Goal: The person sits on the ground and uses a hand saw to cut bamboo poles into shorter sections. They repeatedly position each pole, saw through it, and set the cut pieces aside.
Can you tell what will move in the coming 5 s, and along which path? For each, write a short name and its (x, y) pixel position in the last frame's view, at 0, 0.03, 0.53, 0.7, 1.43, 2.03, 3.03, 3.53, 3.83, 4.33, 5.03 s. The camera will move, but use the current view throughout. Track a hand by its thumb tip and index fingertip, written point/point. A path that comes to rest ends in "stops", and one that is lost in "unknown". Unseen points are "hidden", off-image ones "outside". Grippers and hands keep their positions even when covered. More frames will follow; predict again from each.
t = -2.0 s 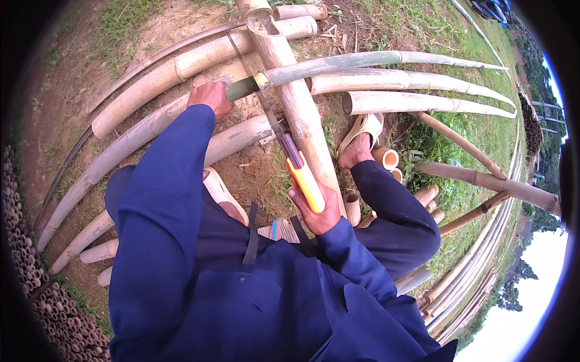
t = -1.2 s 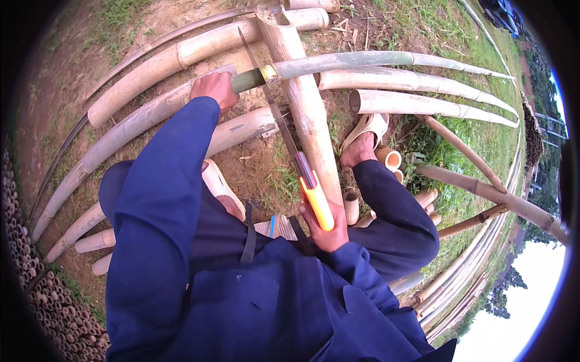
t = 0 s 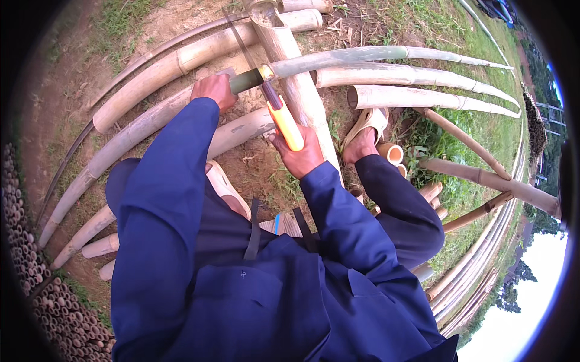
hand saw with orange handle: (266, 83) (263, 83) (266, 82) (273, 112) (302, 174) (303, 173) (297, 167) (288, 151) (314, 141) (484, 137) (471, 116)
short green bamboo piece: (241, 82) (238, 83) (240, 80) (235, 81) (235, 85) (236, 86) (233, 87) (197, 75) (127, 78) (291, 129) (322, 112)
left hand: (227, 95)/(221, 87) (227, 97)/(221, 89) (228, 93)/(220, 86) (226, 94)/(218, 84) (225, 76)/(217, 88) (224, 75)/(216, 88) (220, 79)/(215, 92) (187, 67)/(181, 81) (131, 75)/(127, 91) (274, 142)/(272, 119) (330, 113)/(329, 106)
right hand: (278, 152)/(284, 153) (275, 150)/(281, 150) (273, 145)/(280, 146) (284, 173)/(290, 169) (314, 231)/(316, 219) (317, 229)/(319, 223) (308, 226)/(313, 220) (311, 208)/(314, 202) (338, 214)/(339, 207) (461, 181)/(465, 171) (452, 161)/(457, 149)

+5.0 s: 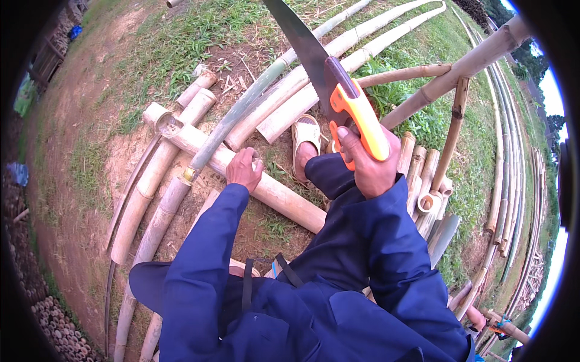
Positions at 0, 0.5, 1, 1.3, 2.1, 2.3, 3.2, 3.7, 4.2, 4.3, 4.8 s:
hand saw with orange handle: (324, 74) (417, 77) (367, 52) (322, 44) (297, 62) (258, 62) (400, 140) (403, 137) (412, 106) (406, 103) (422, 73)
long green bamboo pole: (281, 63) (307, 40) (314, 31) (272, 58) (258, 90) (246, 85) (281, 63) (284, 64) (231, 111) (214, 120) (209, 163)
left hand: (262, 162)/(257, 157) (251, 121)/(229, 111) (243, 119)/(231, 113) (189, 184)/(178, 175) (139, 276)/(128, 260) (118, 248)/(113, 235) (213, 174)/(191, 154) (211, 168)/(199, 156) (158, 244)/(150, 232) (145, 263)/(137, 249) (151, 307)/(135, 289)
right hand: (341, 132)/(343, 115) (391, 117)/(399, 112) (348, 105)/(350, 119) (314, 106)/(319, 117) (306, 114)/(313, 121) (279, 122)/(283, 118) (412, 194)/(416, 182) (420, 192)/(424, 178) (435, 161)/(434, 164) (435, 160)/(434, 162) (451, 134)/(450, 146)

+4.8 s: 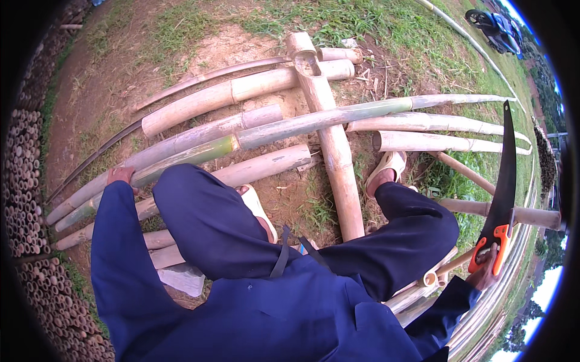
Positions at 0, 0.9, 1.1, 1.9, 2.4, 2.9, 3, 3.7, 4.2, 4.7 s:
hand saw with orange handle: (503, 195) (428, 101) (426, 103) (442, 108) (472, 160) (433, 228) (425, 230) (447, 300) stops
long split bamboo slat: (134, 127) (134, 127) (134, 127) (170, 90) (165, 137) (175, 116) (186, 114) (263, 133) (294, 126) (292, 114)
left hand: (134, 198)/(131, 170) (203, 90)/(200, 87) (201, 92)/(198, 90) (172, 85)/(169, 80) (171, 140)/(170, 130) (197, 119)/(197, 96) (214, 118)/(213, 94) (310, 148)/(314, 122) (233, 171)/(209, 112) (155, 170)/(140, 151)
right hand: (494, 242)/(488, 247) (455, 164)/(455, 166) (453, 162)/(453, 159) (464, 167)/(462, 164) (460, 198)/(462, 197) (394, 239)/(403, 232) (390, 242)/(400, 234) (444, 210)/(466, 194) (407, 120)/(406, 107) (416, 117)/(413, 105)

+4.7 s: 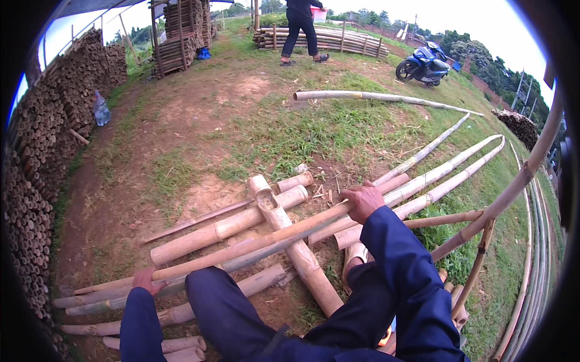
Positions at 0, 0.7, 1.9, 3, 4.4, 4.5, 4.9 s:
long green bamboo pole: (340, 215) (340, 215) (340, 215) (271, 248) (360, 194) (362, 196) (365, 194)
long split bamboo slat: (263, 241) (210, 244) (193, 268) (220, 263) (291, 232) (299, 229) (304, 227)
left hand: (167, 286)/(155, 271) (282, 231)/(260, 224) (138, 297)/(123, 287) (157, 294)/(142, 276) (275, 258)/(260, 241) stops
right hand: (348, 210)/(342, 203) (299, 220)/(290, 203) (281, 242)/(273, 229) (280, 243)/(272, 233) (310, 225)/(309, 215) (325, 220)/(324, 209) (344, 229)/(346, 207)

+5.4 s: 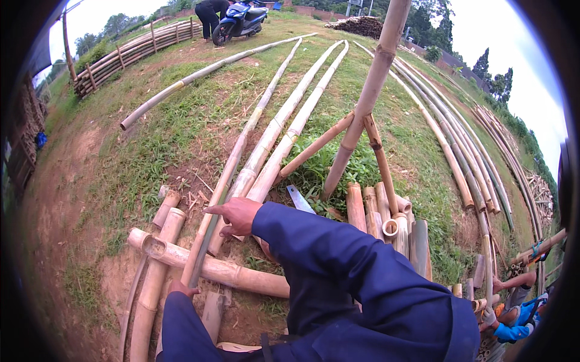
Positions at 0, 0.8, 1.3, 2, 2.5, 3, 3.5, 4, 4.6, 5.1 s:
long green bamboo pole: (227, 186) (227, 186) (224, 188) (225, 196) (213, 230) (201, 269) (203, 289) (210, 262) (212, 248) (203, 258)
long split bamboo slat: (194, 258) (193, 259) (192, 260) (195, 265) (183, 302) (189, 329) (177, 360) (180, 343) (187, 318) (175, 333)
left hand: (201, 292)/(180, 286) (200, 291)/(182, 286) (200, 278)/(181, 284) (201, 285)/(184, 289) (187, 334)/(174, 333) outside outside (162, 332)/(144, 323) (201, 313)/(188, 309) (192, 344)/(176, 338)
right hand: (224, 233)/(206, 209) (227, 233)/(209, 208) (228, 233)/(211, 207) (230, 240)/(211, 218) (231, 240)/(211, 218) (251, 245)/(232, 232) (199, 296)/(185, 296) (197, 297)/(182, 297) (198, 304)/(182, 299) (189, 335)/(169, 327)

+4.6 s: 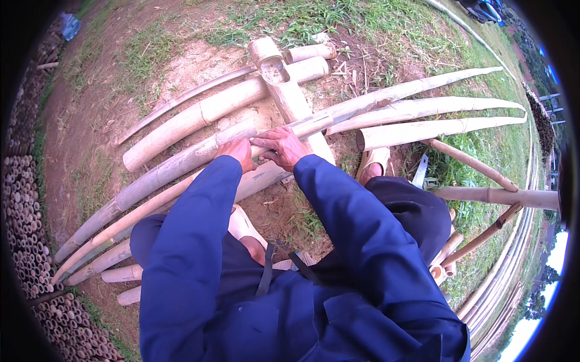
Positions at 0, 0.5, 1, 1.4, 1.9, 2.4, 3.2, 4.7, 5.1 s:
hand saw with orange handle: (420, 174) (420, 174) (420, 174) (420, 174) (416, 181) (406, 252) (336, 146) (308, 159) (329, 210)
long green bamboo pole: (322, 122) (310, 123) (320, 114) (344, 107) (345, 104) (349, 108) (321, 116) (314, 122) (309, 125)
long split bamboo slat: (236, 159) (206, 162) (219, 153) (225, 149) (241, 141) (243, 142) (229, 148) (228, 154) (225, 158)
left hand: (254, 167)/(244, 151) (211, 184)/(200, 165) (210, 179)/(203, 156) (218, 177)/(207, 146) (248, 164)/(231, 133) (253, 160)/(240, 140) (245, 162)/(234, 147) (240, 167)/(228, 150) (239, 171)/(227, 155)
right hand: (263, 157)/(252, 139) (221, 176)/(208, 153) (400, 113)/(400, 84) (389, 240)/(397, 235) (370, 240)/(377, 235) (402, 250)/(406, 245) (357, 209)/(358, 195) (313, 198)/(317, 199) (342, 258)/(342, 252)

